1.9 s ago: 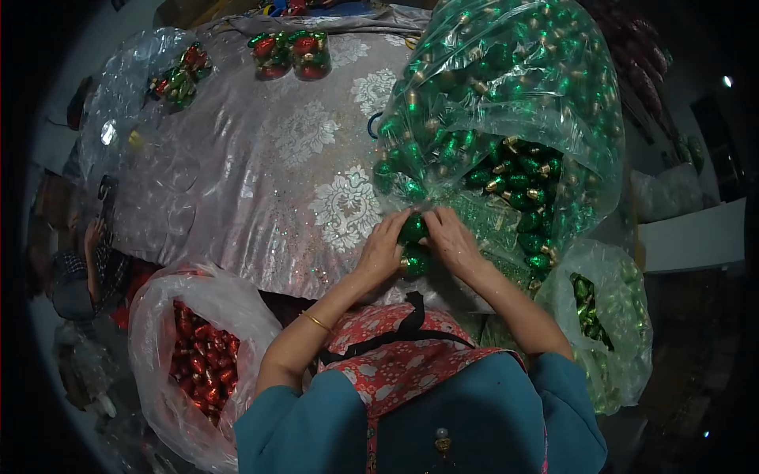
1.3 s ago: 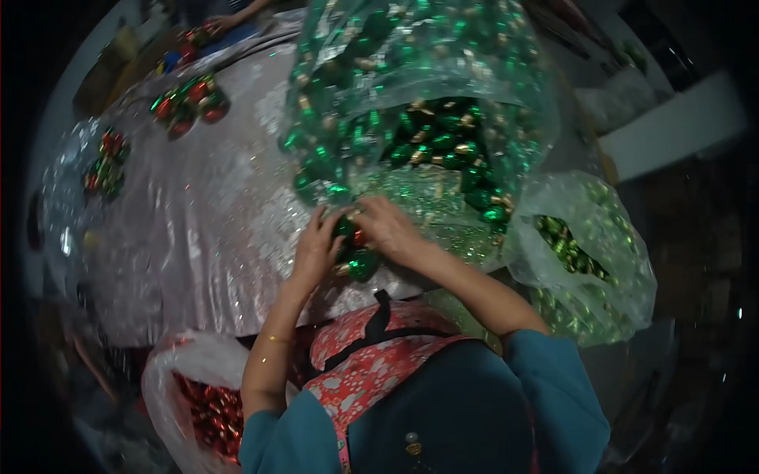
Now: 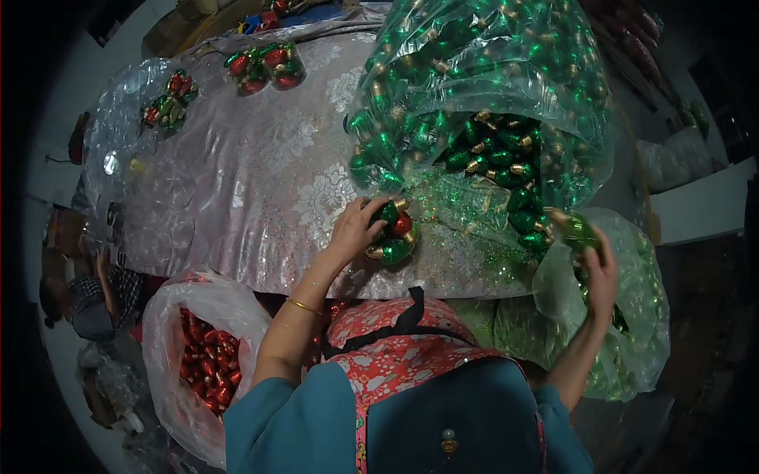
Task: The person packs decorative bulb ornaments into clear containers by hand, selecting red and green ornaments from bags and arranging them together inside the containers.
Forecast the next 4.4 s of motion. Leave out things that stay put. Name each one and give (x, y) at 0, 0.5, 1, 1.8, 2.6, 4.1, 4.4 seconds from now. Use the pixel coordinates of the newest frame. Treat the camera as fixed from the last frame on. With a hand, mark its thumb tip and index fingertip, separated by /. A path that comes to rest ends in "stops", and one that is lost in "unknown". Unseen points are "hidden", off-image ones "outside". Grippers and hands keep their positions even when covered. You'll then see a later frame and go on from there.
clear plastic container: (390, 239) (397, 241) (394, 235) (386, 239) (383, 234) (347, 224) (300, 173)
dark green bulb ornament: (387, 212) (391, 211) (395, 208) (391, 216) (376, 216) (345, 196) (302, 146)
light green bulb ornament: (575, 231) (405, 234) (404, 236) (402, 240) hidden (352, 221) (304, 166)
red bulb ornament: hidden hidden hidden (219, 347) hidden (317, 208) (269, 157)
left hand: (381, 225)/(384, 200) (387, 223)/(391, 198) (398, 217)/(396, 192) (229, 340)/(220, 341) (380, 261)/(390, 242) (341, 242)/(339, 231) (286, 184)/(286, 175)
right hand: (587, 249)/(588, 228) (421, 231)/(401, 218) (414, 227)/(395, 198) (422, 241)/(399, 204) (406, 237)/(391, 206) (373, 213)/(365, 187) (428, 199)/(425, 181)

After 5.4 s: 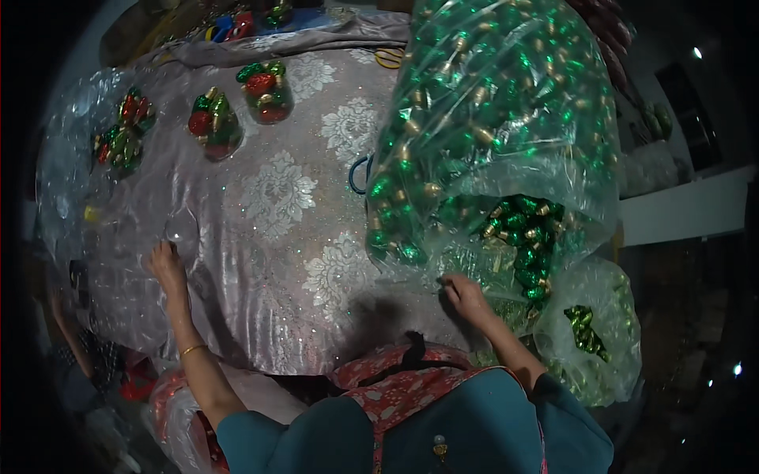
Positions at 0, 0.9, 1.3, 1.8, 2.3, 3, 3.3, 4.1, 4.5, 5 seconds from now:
clear plastic container: (179, 235) (438, 329) (442, 325) (439, 336) (439, 330) (438, 323) (438, 320) (431, 312) (439, 314) (430, 328)
dark green bulb ornament: hidden (487, 272) (448, 333) stops
light green bulb ornament: hidden hidden hidden hidden (561, 296) (434, 315) (433, 314) (426, 292) (431, 299) (437, 310)
left hand: (175, 250)/(170, 246) (408, 346)/(416, 333) (407, 344)/(415, 334) (409, 350)/(421, 335) (411, 357)/(423, 339) (424, 353)/(430, 343) (427, 354)/(434, 342) (390, 376)/(391, 365) (245, 424)/(236, 422) (259, 393)/(247, 385)
right hand: (448, 288)/(446, 278) (504, 279)/(495, 257) (486, 322)/(495, 305) (566, 291)/(570, 288) (568, 289)/(578, 286) (453, 328)/(449, 308) (449, 316)/(443, 307) (433, 302)/(431, 298) (449, 310)/(444, 303) (456, 318)/(449, 301)

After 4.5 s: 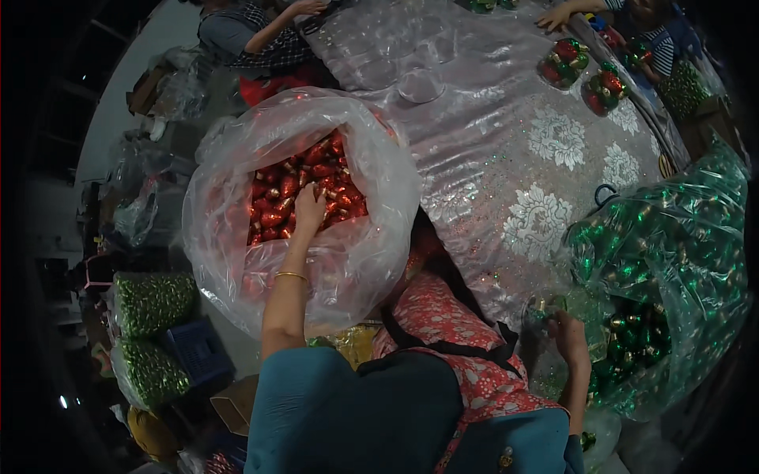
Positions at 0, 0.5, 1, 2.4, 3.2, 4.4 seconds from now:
clear plastic container: (546, 318) (549, 309) (564, 322) (543, 318) (549, 322) (539, 319)
light green bulb ornament: (559, 304) (566, 306) (597, 323) stops
red bulb ornament: hidden hidden (391, 200) (548, 300) (546, 306) (539, 308)
left hand: (322, 194)/(318, 184) (359, 199)/(359, 185) (407, 214)/(384, 184) (521, 315)/(540, 312) (513, 318)/(531, 315) (518, 317)/(530, 315)
right hand: (552, 323)/(554, 317) (569, 323)/(576, 310) (580, 337)/(584, 320) (530, 325)/(543, 311) (603, 329)/(599, 324) (537, 314)/(536, 308)

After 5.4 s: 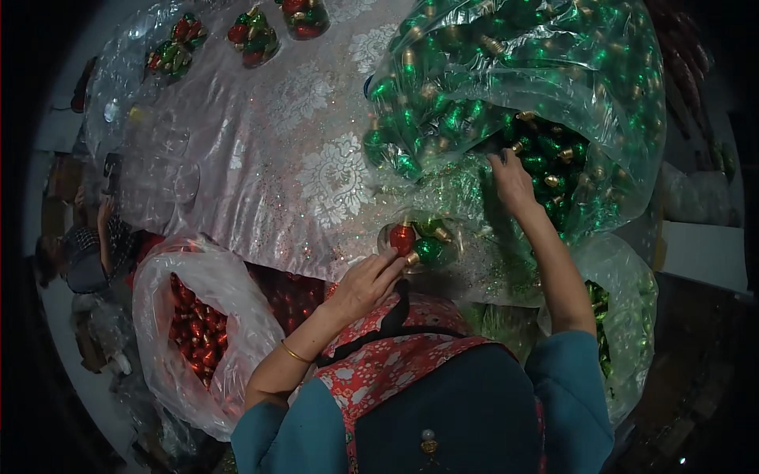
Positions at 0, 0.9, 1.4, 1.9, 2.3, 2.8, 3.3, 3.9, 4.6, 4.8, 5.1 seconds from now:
clear plastic container: (419, 242) (424, 249) (422, 235) (419, 230) (416, 230) (410, 226) (423, 238) (413, 237) (409, 241) (409, 243) (416, 233)
dark green bulb ornament: (496, 149) (427, 237) (426, 231) (419, 238) hidden hidden hidden (411, 252) hidden hidden hidden
light green bulb ornament: hidden hidden hidden hidden hidden hidden hidden (583, 297) (404, 230) (419, 238) hidden
left hand: (395, 282)/(403, 260) (410, 277)/(423, 265) (411, 270)/(419, 262) (403, 267)/(411, 255) (402, 270)/(409, 259) (400, 272)/(407, 265) (390, 259)/(399, 252) (388, 263)/(400, 252) (402, 262)/(402, 261) (405, 263)/(403, 263) (409, 259)/(408, 258)
right hand: (500, 165)/(499, 158) (437, 238)/(443, 231) (435, 237)/(445, 230) (432, 244)/(433, 238) (428, 245)/(431, 235) (404, 246)/(407, 239) (403, 253)/(402, 236) (576, 304)/(589, 306) (424, 241)/(421, 225) (433, 234)/(430, 225) (438, 219)/(440, 216)

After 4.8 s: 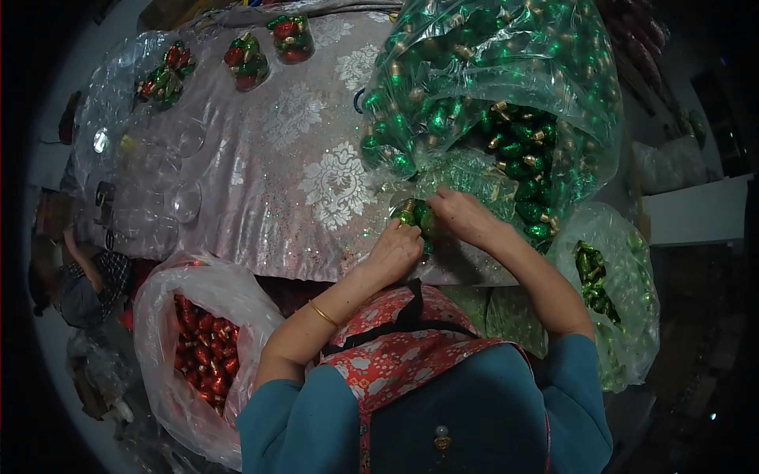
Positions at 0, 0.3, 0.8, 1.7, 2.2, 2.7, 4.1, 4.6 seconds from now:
red bulb ornament: hidden hidden hidden (206, 323) (408, 214) (407, 203) (406, 210) hidden
dark green bulb ornament: hidden hidden hidden hidden hidden hidden (484, 154) (424, 209)
left hand: (414, 250)/(412, 251) (418, 245)/(416, 245) (418, 251)/(418, 239) (212, 317)/(204, 322) (405, 231)/(392, 205) (425, 257)/(426, 240) (392, 219)/(390, 195) (405, 210)/(417, 186)
right hand: (438, 216)/(434, 209) (439, 205)/(440, 202) (446, 216)/(440, 209) (447, 218)/(441, 208) (431, 212)/(420, 202) (418, 223)/(414, 215) (492, 156)/(496, 144) (438, 224)/(441, 201)

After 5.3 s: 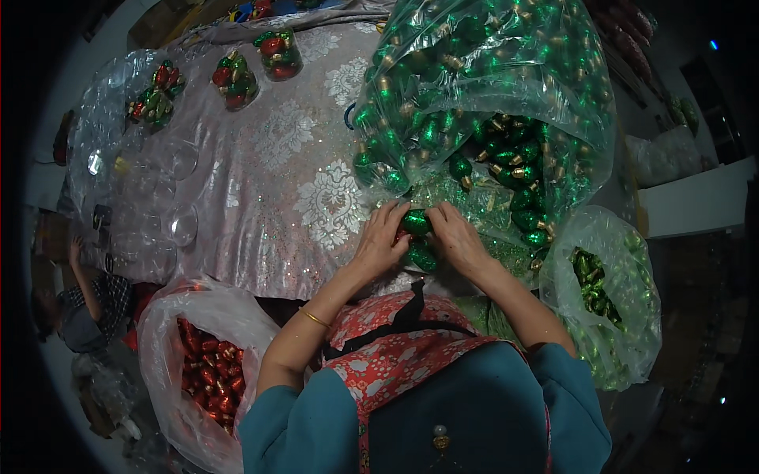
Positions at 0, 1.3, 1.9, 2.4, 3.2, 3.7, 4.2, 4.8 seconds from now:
light green bulb ornament: hidden hidden (428, 238) (432, 232) (413, 246) (429, 234) (422, 244) (418, 256)
red bulb ornament: hidden hidden hidden hidden hidden hidden (214, 374) (385, 243)
left hand: (405, 234)/(406, 201) (403, 235)/(404, 212) (404, 229)/(413, 208) (408, 228)/(415, 209) (403, 222)/(408, 206) (204, 361)/(199, 362) (218, 369)/(211, 379) (390, 264)/(369, 237)
right hand: (433, 234)/(430, 215) (589, 265)/(598, 267) (428, 252)/(431, 222) (437, 250)/(440, 223) (419, 261)/(409, 222) (439, 254)/(425, 211) (440, 258)/(429, 216) (428, 230)/(418, 208)

